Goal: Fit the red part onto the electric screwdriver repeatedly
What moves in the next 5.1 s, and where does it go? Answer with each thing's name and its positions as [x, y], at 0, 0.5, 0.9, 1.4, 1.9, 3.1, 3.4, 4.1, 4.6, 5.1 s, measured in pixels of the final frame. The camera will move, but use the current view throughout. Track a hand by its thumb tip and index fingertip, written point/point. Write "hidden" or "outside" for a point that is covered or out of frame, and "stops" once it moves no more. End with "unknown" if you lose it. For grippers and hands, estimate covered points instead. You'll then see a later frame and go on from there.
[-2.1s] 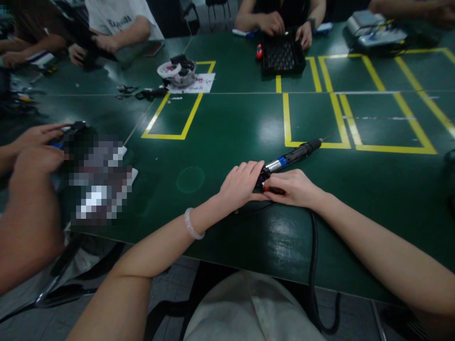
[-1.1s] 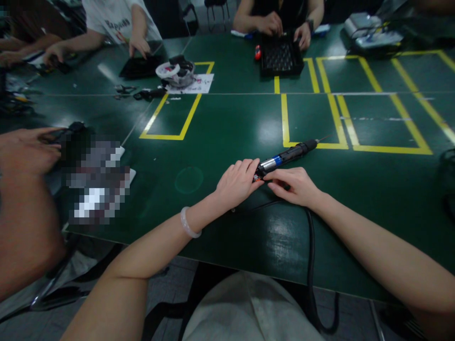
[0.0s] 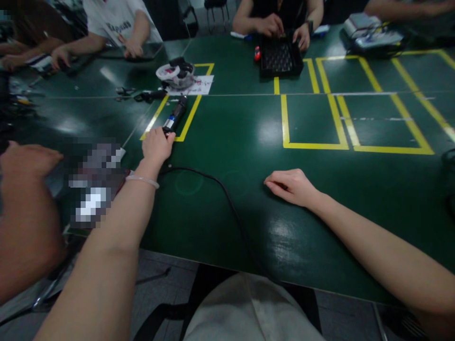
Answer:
black and blue corded electric screwdriver: [169, 124] [169, 123] [177, 125] [225, 141] [270, 160] [276, 164] [266, 161] [179, 127] [164, 124] [167, 125]
small red part: hidden [163, 130] [169, 133] [214, 151] [256, 173] [260, 183] [237, 172] [190, 149] [167, 138] [162, 133]
left hand: [173, 134]/[163, 133] [169, 132]/[162, 132] [175, 133]/[168, 135] [220, 153]/[215, 146] [259, 177]/[256, 162] [267, 186]/[260, 164] [254, 180]/[251, 160] [182, 142]/[171, 137] [175, 134]/[157, 133] [170, 135]/[162, 134]
right hand: [267, 184]/[266, 189] [266, 184]/[265, 188] [264, 184]/[264, 189] [264, 183]/[262, 183] [263, 181]/[257, 170] [267, 187]/[262, 182] [269, 183]/[264, 177] [268, 182]/[262, 180] stops

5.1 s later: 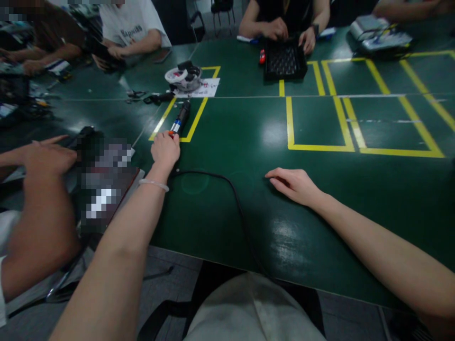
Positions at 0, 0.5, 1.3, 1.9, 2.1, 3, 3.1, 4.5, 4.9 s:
black and blue corded electric screwdriver: [176, 126] [213, 137] [279, 163] [282, 163] [282, 164] [254, 152] [238, 146] [175, 125] [197, 133]
small red part: [171, 134] [207, 147] [272, 173] [267, 184] [267, 181] hidden hidden [167, 132] [187, 140]
left hand: [177, 135]/[170, 134] [212, 150]/[205, 144] [273, 187]/[267, 164] [271, 191]/[267, 163] [273, 190]/[266, 163] [244, 171]/[241, 153] [231, 163]/[226, 148] [174, 131]/[168, 138] [193, 141]/[187, 144]
right hand: [271, 181]/[265, 179] [270, 181]/[272, 185] [269, 174]/[273, 173] [269, 189]/[268, 186] [272, 186]/[267, 185] [277, 175]/[270, 177] stops

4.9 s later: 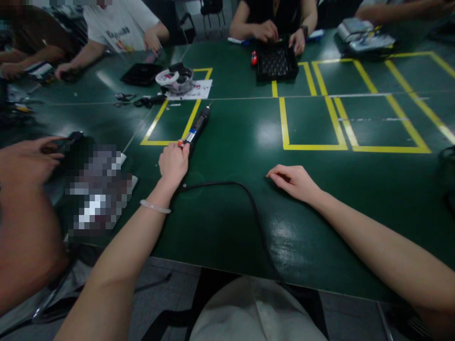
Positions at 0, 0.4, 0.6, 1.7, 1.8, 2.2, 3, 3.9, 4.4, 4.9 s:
black and blue corded electric screwdriver: [191, 136] [237, 148] [261, 158] [276, 164] [275, 164] [274, 163] [196, 134] [167, 129] [188, 137] [252, 157]
small red part: [181, 144] [224, 159] [248, 170] [262, 182] [262, 183] hidden hidden [168, 141] [183, 146] [244, 170]
left hand: [187, 144]/[181, 147] [230, 161]/[227, 153] [253, 173]/[249, 160] [268, 193]/[261, 165] [268, 189]/[261, 165] [263, 181]/[258, 163] [197, 149]/[186, 141] [175, 140]/[160, 140] [188, 149]/[181, 146] [246, 172]/[241, 159]
right hand: [271, 176]/[268, 180] [269, 177]/[265, 178] [266, 179]/[259, 171] [268, 191]/[263, 188] [269, 190]/[262, 188] [272, 181]/[268, 183] [270, 179]/[267, 184] [269, 180]/[266, 184] [268, 179]/[267, 183] [266, 181]/[262, 175]

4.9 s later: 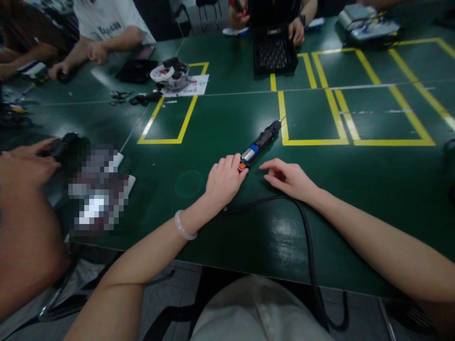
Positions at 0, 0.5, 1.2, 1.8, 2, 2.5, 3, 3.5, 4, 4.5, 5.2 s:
black and blue corded electric screwdriver: [250, 152] [268, 158] [268, 159] [269, 158] [268, 159] [244, 149] [183, 126] [171, 122] [172, 124] [204, 136] [266, 158]
small red part: [242, 167] [265, 176] [266, 179] [261, 181] [258, 178] [220, 160] [192, 147] [170, 137] [168, 132] [200, 148] [259, 176]
left hand: [245, 169]/[239, 155] [265, 190]/[255, 162] [266, 192]/[255, 163] [264, 189]/[256, 162] [263, 182]/[255, 163] [237, 168]/[232, 152] [186, 143]/[175, 135] [176, 137]/[161, 132] [174, 133]/[166, 132] [205, 148]/[196, 147] [258, 178]/[253, 163]
right hand: [265, 177]/[261, 171] [264, 177]/[271, 176] [266, 183]/[265, 181] [266, 190]/[260, 187] [268, 186]/[259, 181] [270, 178]/[267, 182] [270, 177]/[267, 182] [269, 177]/[266, 182] [268, 177]/[265, 182] [265, 178]/[269, 183] [260, 183]/[256, 176]

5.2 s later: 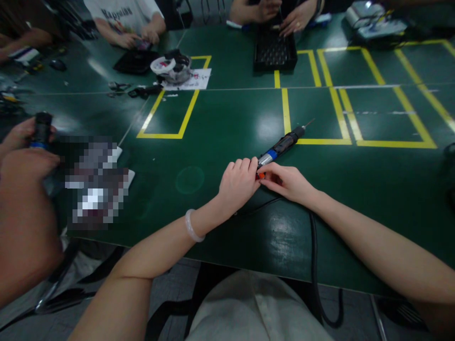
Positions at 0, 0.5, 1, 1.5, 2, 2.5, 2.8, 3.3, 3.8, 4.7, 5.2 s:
black and blue corded electric screwdriver: [268, 157] [269, 158] [269, 158] [268, 158] [256, 150] [186, 123] [169, 118] [170, 119] [199, 126] [275, 162] [274, 162]
small red part: [261, 175] [265, 180] [261, 183] hidden hidden hidden hidden [172, 131] [194, 132] [266, 177] [266, 185]
left hand: [260, 177]/[255, 162] [265, 189]/[256, 161] [267, 187]/[258, 160] [261, 181]/[256, 160] [247, 170]/[243, 151] [189, 139]/[177, 130] [174, 133]/[161, 127] [175, 132]/[162, 128] [200, 137]/[193, 133] [265, 181]/[262, 162] [267, 192]/[261, 162]
right hand: [262, 182]/[257, 175] [263, 185]/[262, 183] [266, 189]/[259, 186] [266, 186]/[258, 184] [270, 177]/[269, 182] [270, 176]/[269, 181] [270, 176]/[268, 181] [268, 177]/[267, 181] [268, 178]/[269, 183] [264, 182]/[264, 178] [267, 188]/[266, 188]

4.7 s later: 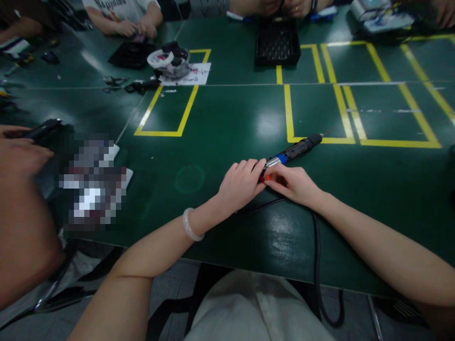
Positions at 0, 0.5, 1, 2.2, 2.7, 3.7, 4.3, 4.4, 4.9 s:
black and blue corded electric screwdriver: [277, 161] [277, 161] [277, 161] [276, 161] [249, 144] [160, 113] [164, 115] [168, 117] [222, 131]
small red part: [268, 177] [268, 185] [267, 188] hidden hidden [162, 126] [158, 122] [164, 124] [215, 142]
left hand: [266, 181]/[264, 162] [269, 192]/[262, 161] [270, 195]/[262, 161] [266, 187]/[262, 161] [241, 164]/[236, 145] [170, 124]/[152, 121] [165, 122]/[156, 125] [170, 124]/[161, 126] [220, 145]/[214, 138]
right hand: [266, 182]/[266, 178] [269, 188]/[268, 188] [268, 193]/[271, 192] [268, 188]/[269, 188] [274, 176]/[276, 180] stops

